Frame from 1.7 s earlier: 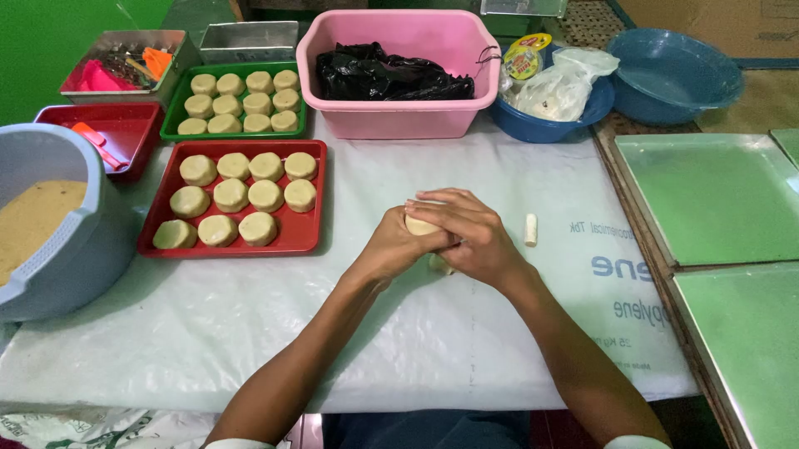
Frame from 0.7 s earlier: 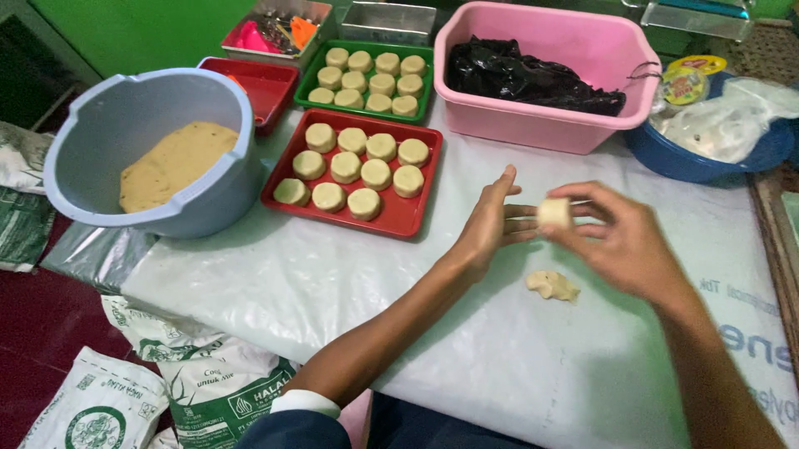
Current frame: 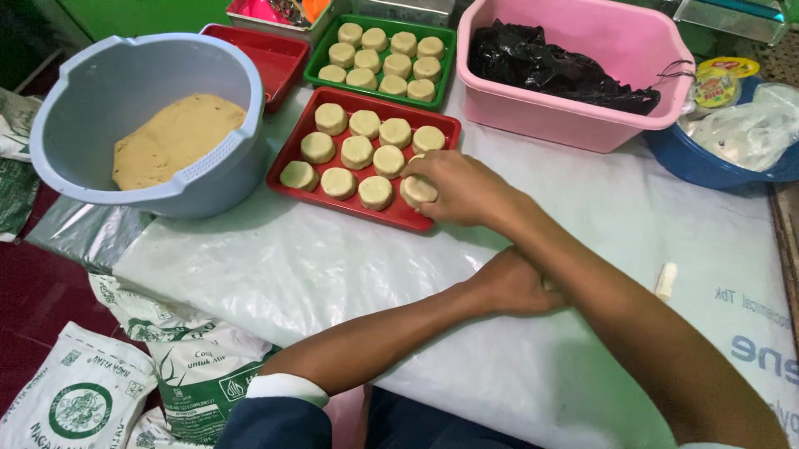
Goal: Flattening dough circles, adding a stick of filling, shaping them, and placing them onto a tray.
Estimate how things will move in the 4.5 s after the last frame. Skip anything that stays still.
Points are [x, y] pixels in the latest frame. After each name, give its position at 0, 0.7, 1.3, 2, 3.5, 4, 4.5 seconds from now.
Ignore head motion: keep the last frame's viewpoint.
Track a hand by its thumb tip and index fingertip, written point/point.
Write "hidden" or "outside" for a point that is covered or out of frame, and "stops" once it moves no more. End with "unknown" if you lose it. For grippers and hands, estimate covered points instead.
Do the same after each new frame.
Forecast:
small dough scrap: [582, 268] [583, 246] [598, 237] [593, 238] hidden hidden [544, 165]
left hand: [570, 295]/[560, 275] [564, 247]/[577, 237] [583, 242]/[587, 223] [590, 244]/[591, 248] [591, 306]/[597, 289] stops
right hand: [421, 209]/[407, 177] [608, 232]/[602, 205] [575, 265]/[584, 222] [571, 259]/[575, 229] [526, 187]/[533, 153] [518, 196]/[536, 154] [526, 193]/[543, 158]

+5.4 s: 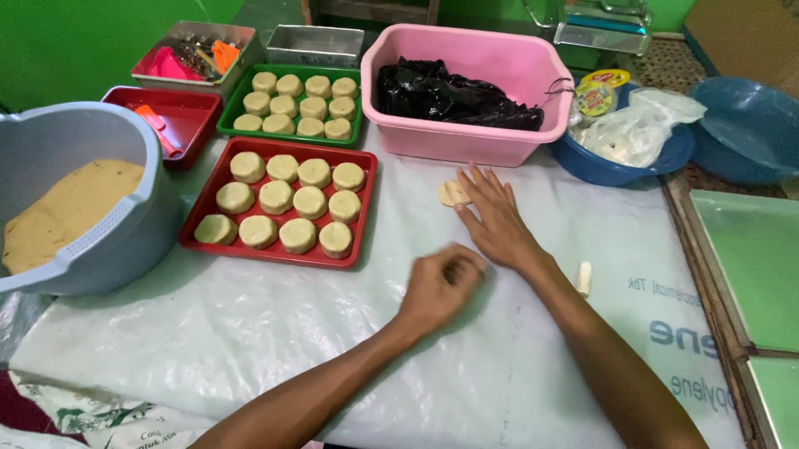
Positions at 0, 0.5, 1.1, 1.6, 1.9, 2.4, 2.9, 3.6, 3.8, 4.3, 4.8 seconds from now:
left hand: [473, 272]/[485, 266] [480, 271]/[490, 268] [489, 288]/[493, 297] [496, 281]/[482, 303] [493, 292]/[502, 292] [495, 285]/[494, 294] [485, 301]/[493, 276] [487, 310]/[507, 267] [493, 306]/[504, 269] [488, 296]/[480, 262] [469, 321]/[460, 316]
right hand: [459, 209]/[458, 174] [478, 329]/[463, 333] [508, 355]/[474, 347] [501, 374]/[460, 354] [523, 348]/[471, 332] [513, 355]/[462, 335] [527, 340]/[466, 321] [514, 343]/[454, 324] [519, 340]/[459, 325] [525, 303]/[472, 288] [402, 203]/[401, 196]

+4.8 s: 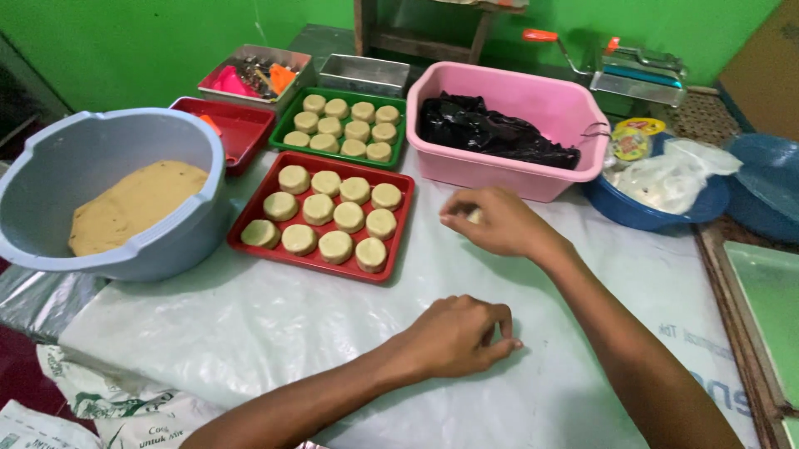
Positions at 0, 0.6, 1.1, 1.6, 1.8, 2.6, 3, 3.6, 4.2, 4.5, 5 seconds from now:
round dough piece: [386, 196] [383, 199] [382, 201] [388, 202] [388, 204] [519, 243] [521, 281] [527, 293] [527, 293] [528, 296] [514, 274]
left hand: [508, 346]/[497, 341] [436, 282]/[434, 277] [431, 274]/[431, 274] [433, 276]/[432, 275] [432, 278]/[432, 276] [490, 237]/[482, 238] [534, 275]/[518, 238] [546, 318]/[527, 234] [532, 295]/[513, 242] [538, 302]/[518, 243] [533, 296]/[509, 232]
right hand: [448, 226]/[446, 220] [384, 197]/[380, 192] [389, 205]/[382, 202] [388, 208]/[384, 203] [391, 211]/[389, 205] [538, 237]/[534, 218] [508, 302]/[518, 243] [522, 302]/[520, 272] [511, 302]/[523, 273] [508, 299]/[520, 269] [526, 310]/[545, 231]

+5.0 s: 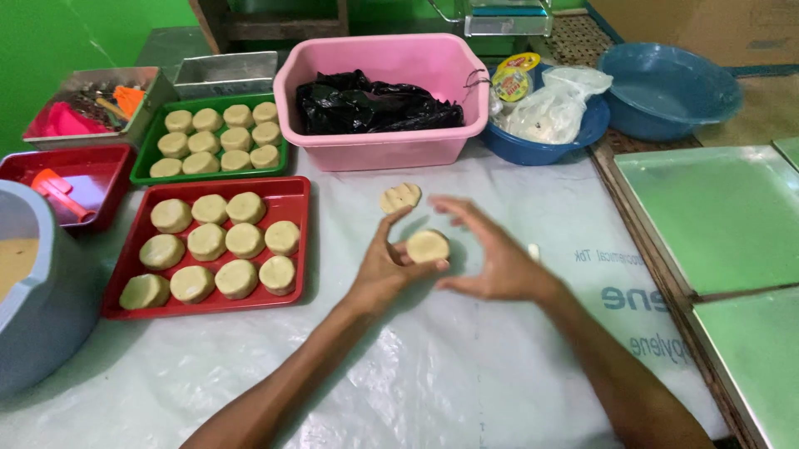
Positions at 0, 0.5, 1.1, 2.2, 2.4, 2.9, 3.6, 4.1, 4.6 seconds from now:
small white stick: [533, 253] [531, 261] [441, 231] [431, 240] [431, 239] [429, 241] stops
left hand: [442, 268]/[408, 208] [437, 271]/[438, 233] [443, 264]/[429, 234] [437, 270]/[420, 239] [437, 272]/[417, 238] [434, 269]/[414, 242] stops
right hand: [432, 288]/[430, 200] [522, 265]/[537, 251] [443, 238]/[441, 213] [433, 244]/[431, 232] [436, 244]/[427, 228] [433, 245]/[425, 233] [433, 249]/[426, 240] [434, 246]/[425, 238] [425, 253]/[424, 241]

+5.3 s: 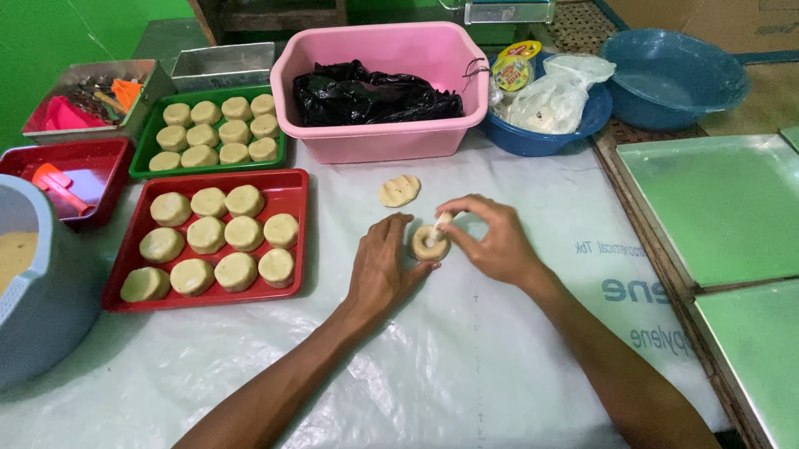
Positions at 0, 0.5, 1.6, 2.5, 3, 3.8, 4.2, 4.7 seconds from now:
small white stick: [438, 228] [469, 238] [453, 255] stops
left hand: [436, 265]/[414, 222] [443, 268]/[431, 244] [427, 248]/[422, 233] [408, 241]/[401, 228] [429, 265]/[405, 252] [411, 264]/[414, 233] [427, 280]/[426, 243] [435, 282]/[411, 225]
right hand: [443, 228]/[439, 213] [466, 232]/[462, 222] [443, 233]/[433, 220] [434, 252]/[431, 222] [440, 262]/[427, 218] [453, 239]/[436, 225] [453, 249]/[422, 220] [449, 252]/[419, 220]

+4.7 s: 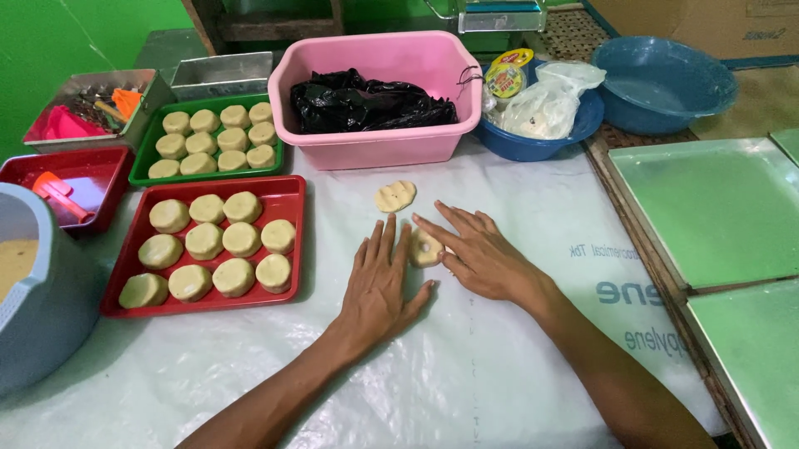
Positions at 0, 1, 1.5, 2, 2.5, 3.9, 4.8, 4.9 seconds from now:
round dough piece: [426, 248] [454, 222] [668, 118] [652, 153] [649, 154] [562, 162] hidden hidden
left hand: [432, 283]/[408, 228] [416, 246]/[397, 199] [532, 220]/[537, 203] [626, 237]/[655, 192] [637, 250]/[648, 212] [362, 276]/[360, 256] [343, 274]/[339, 260] [345, 276]/[343, 263]
right hand: [445, 254]/[416, 222] [440, 227]/[436, 211] [651, 119]/[634, 110] [648, 155]/[640, 150] [643, 163]/[642, 146] [359, 203]/[348, 197] [215, 202]/[232, 200] [219, 203]/[233, 197]

